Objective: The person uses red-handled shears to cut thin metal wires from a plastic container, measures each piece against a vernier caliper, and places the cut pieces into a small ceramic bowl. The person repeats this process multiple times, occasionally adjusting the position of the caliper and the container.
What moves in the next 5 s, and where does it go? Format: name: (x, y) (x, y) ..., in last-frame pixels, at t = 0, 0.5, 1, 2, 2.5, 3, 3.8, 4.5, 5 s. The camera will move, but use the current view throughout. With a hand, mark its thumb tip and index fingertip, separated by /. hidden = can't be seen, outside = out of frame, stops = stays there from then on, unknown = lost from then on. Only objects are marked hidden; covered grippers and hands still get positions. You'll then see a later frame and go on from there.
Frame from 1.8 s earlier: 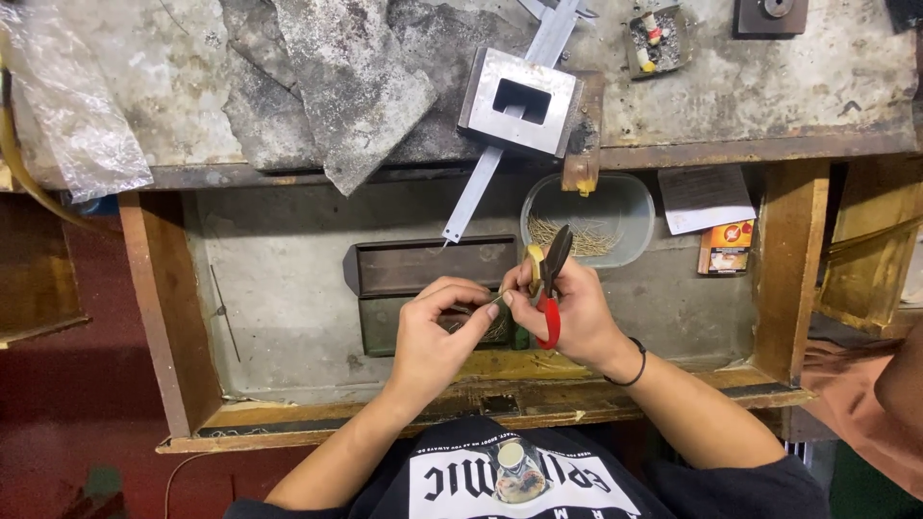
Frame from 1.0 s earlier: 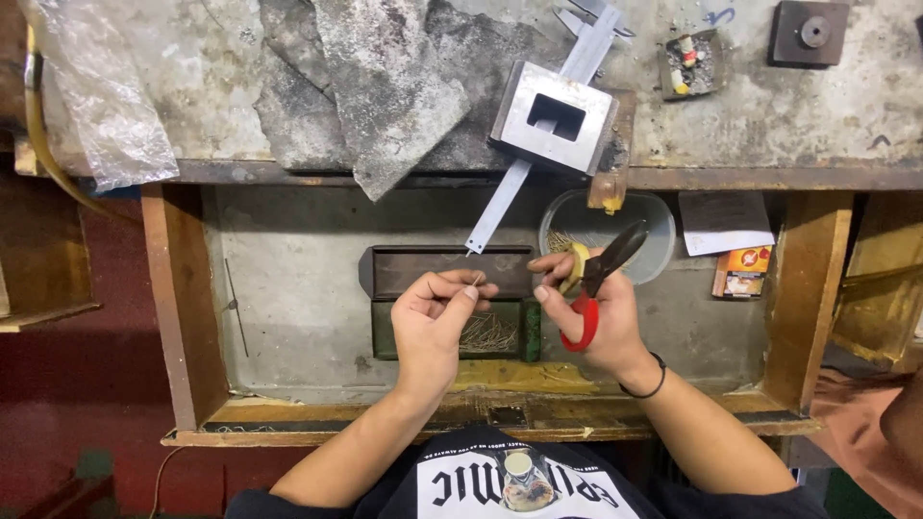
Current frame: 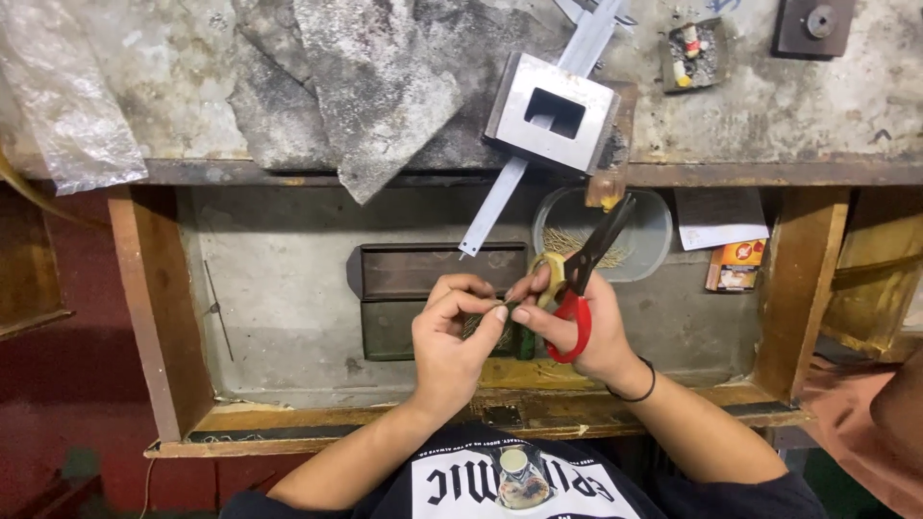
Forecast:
red and yellow handled shears: (577, 275) (590, 282) (590, 279) (586, 272) (583, 276) (571, 278) (571, 289) (554, 318) (561, 292)
left hand: (501, 308)/(496, 309) (507, 308)/(509, 309) (508, 305)/(515, 305) (509, 316)/(510, 316) (513, 318)/(510, 317) (507, 317)/(505, 314) (491, 311)/(488, 316) stops
right hand: (509, 313)/(531, 289) (522, 302)/(549, 289) (523, 298)/(550, 288) (524, 296)/(548, 283) (517, 304)/(540, 291) (509, 304)/(530, 293) (505, 303)/(528, 288) (504, 309)/(525, 305) (506, 305)/(527, 296)

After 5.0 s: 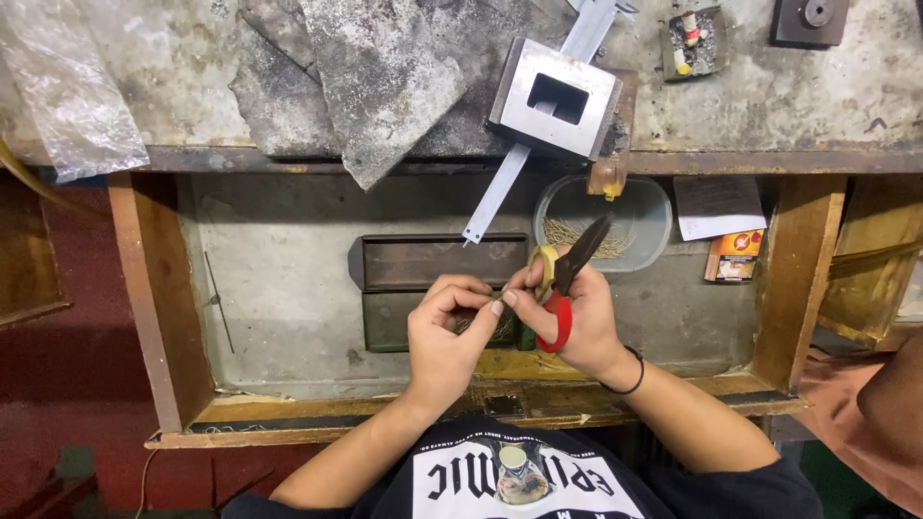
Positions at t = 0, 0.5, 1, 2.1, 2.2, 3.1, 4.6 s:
red and yellow handled shears: (562, 277) (572, 244) (576, 242) (573, 243) (571, 243) (553, 290) (542, 285)
small bunch of thin metal wires: (499, 296) (473, 277) (469, 252) stops
left hand: (497, 302)/(492, 304) (473, 285)/(472, 292) (470, 261)/(465, 266) stops
right hand: (508, 291)/(528, 282) (510, 265)/(527, 248) (528, 264)/(545, 250) (527, 266)/(543, 251) (523, 267)/(539, 254) (554, 323)/(571, 311) (535, 317)/(559, 309)

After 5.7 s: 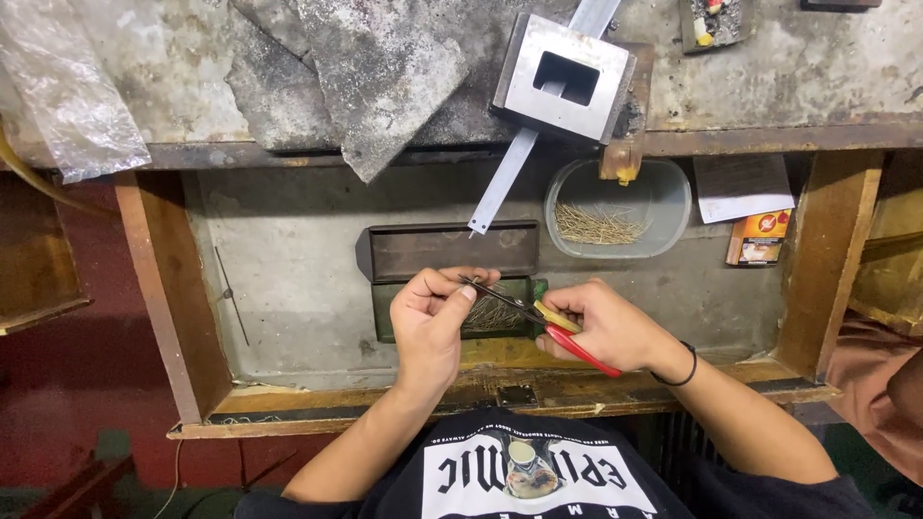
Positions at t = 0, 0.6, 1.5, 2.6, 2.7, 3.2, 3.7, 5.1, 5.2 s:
red and yellow handled shears: (538, 317) (529, 321) (527, 308) (574, 299) (581, 302) (797, 253) (788, 256) (727, 213) (731, 211)
left hand: (473, 288)/(462, 297) (476, 292)/(466, 302) (469, 290)/(466, 296) (490, 322)/(497, 313) (482, 318)/(489, 310) (558, 235)/(589, 236) (592, 212)/(592, 223) (653, 220)/(656, 218) (655, 221)/(657, 215)
right hand: (542, 345)/(561, 340) (525, 348)/(543, 345) (533, 335)/(554, 338) (572, 321)/(607, 326) (579, 322)/(613, 324) (741, 276)/(736, 282) (730, 273)/(731, 274) (666, 240)/(692, 227) (665, 242)/(692, 229)

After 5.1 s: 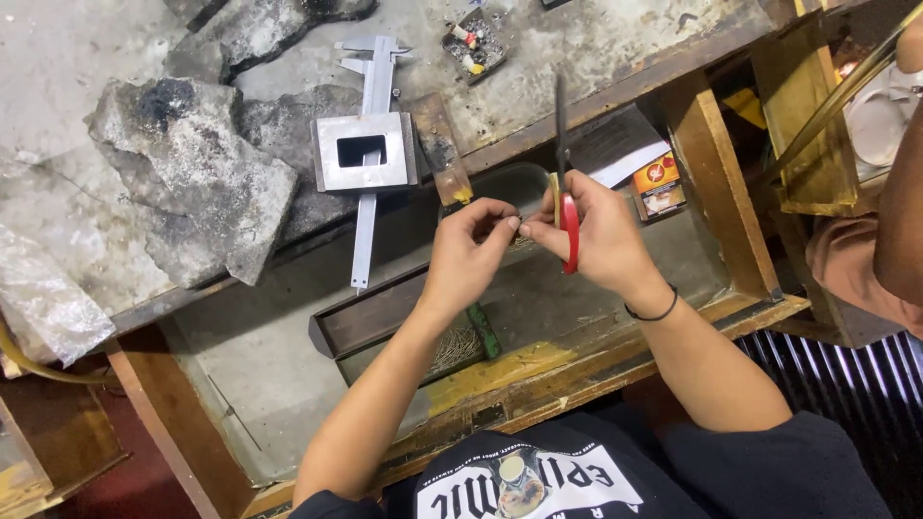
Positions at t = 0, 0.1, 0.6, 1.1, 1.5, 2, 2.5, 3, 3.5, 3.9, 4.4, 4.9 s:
red and yellow handled shears: (562, 190) (566, 188) (559, 183) (547, 182) (555, 178) (554, 192) (547, 201) (543, 208) (537, 211) (537, 199) (539, 197) (522, 242)
small bunch of thin metal wires: (519, 223) (520, 224) (516, 223) (509, 230) (513, 221) (517, 230) (517, 232) (515, 234) (514, 246) (510, 238) (511, 232) (504, 228)
left hand: (511, 220)/(517, 217) (512, 221)/(515, 215) (514, 220)/(517, 210) (509, 227)/(515, 224) (502, 218)/(513, 219) (513, 228)/(522, 226) (511, 233)/(517, 232) (505, 238)/(514, 245) (506, 255)/(513, 260) (505, 252)/(514, 254) (508, 240)/(512, 232) (500, 229)/(506, 221)
right hand: (526, 233)/(541, 213) (527, 235)/(542, 215) (525, 234)/(539, 216) (520, 238)/(536, 219) (527, 220)/(540, 200) (523, 226)/(532, 209) (525, 230)/(532, 216) (523, 234)/(529, 220) (519, 240)/(523, 225) (513, 236)/(522, 222) (516, 229)/(527, 214) (499, 251)/(516, 228)

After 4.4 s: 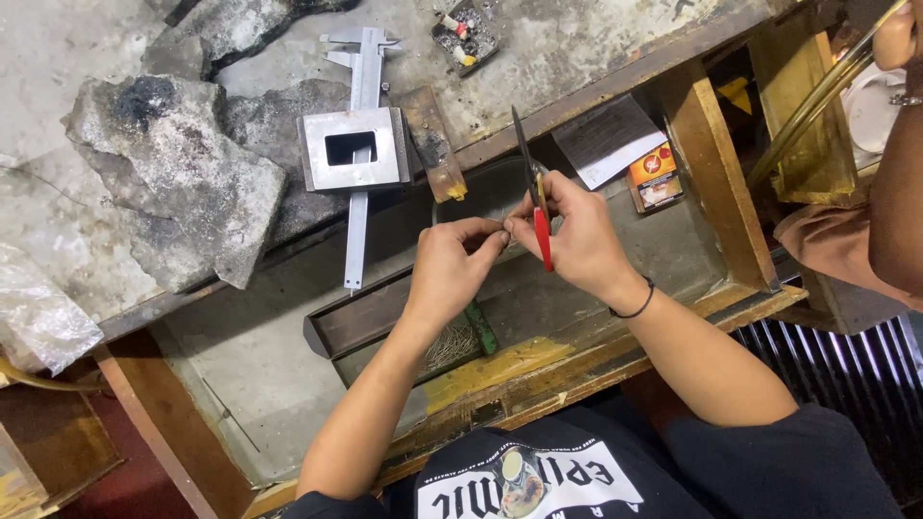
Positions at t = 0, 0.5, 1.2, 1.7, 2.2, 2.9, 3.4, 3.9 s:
red and yellow handled shears: (535, 193) (518, 239) (531, 248) (525, 261) (484, 291) (398, 277) (391, 264) (392, 249)
small bunch of thin metal wires: (506, 229) (500, 225) (500, 225) (501, 233) (438, 310) (375, 331) (369, 319) (366, 311)
left hand: (504, 237)/(508, 228) (496, 226)/(502, 217) (502, 229)/(505, 215) (506, 235)/(509, 226) (432, 320)/(433, 307) (379, 341)/(378, 339) (377, 325)/(375, 327) (370, 322)/(367, 330)
right hand: (512, 226)/(522, 210) (494, 249)/(512, 225) (494, 245)/(518, 232) (491, 250)/(514, 246) (444, 309)/(464, 297) (373, 317)/(382, 296) (367, 310)/(378, 289) (361, 296)/(379, 279)

